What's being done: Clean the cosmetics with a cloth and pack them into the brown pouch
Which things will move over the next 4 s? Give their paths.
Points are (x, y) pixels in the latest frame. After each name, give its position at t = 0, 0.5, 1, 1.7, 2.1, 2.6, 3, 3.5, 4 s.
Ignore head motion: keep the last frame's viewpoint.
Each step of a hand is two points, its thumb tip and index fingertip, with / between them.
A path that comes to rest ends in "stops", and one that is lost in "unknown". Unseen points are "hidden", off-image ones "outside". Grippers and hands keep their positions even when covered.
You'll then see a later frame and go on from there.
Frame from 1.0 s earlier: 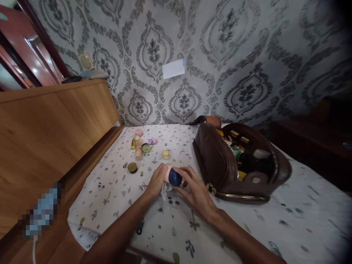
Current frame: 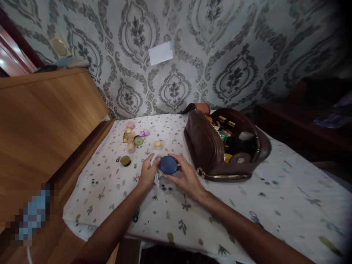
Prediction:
thin white cloth: (158, 175) (161, 167) (161, 165) (163, 167) (161, 174) (158, 177) (159, 173) stops
left hand: (161, 156)/(161, 157) (172, 166)/(168, 159) (168, 164)/(167, 155) (167, 165)/(169, 158) (161, 158)/(168, 160) (161, 156)/(164, 160) (161, 158)/(163, 155) stops
right hand: (164, 172)/(166, 155) (166, 173)/(167, 155) (169, 172)/(168, 158) (169, 171)/(171, 159) (168, 174)/(166, 162) (165, 173)/(165, 159) (166, 166)/(167, 159) stops

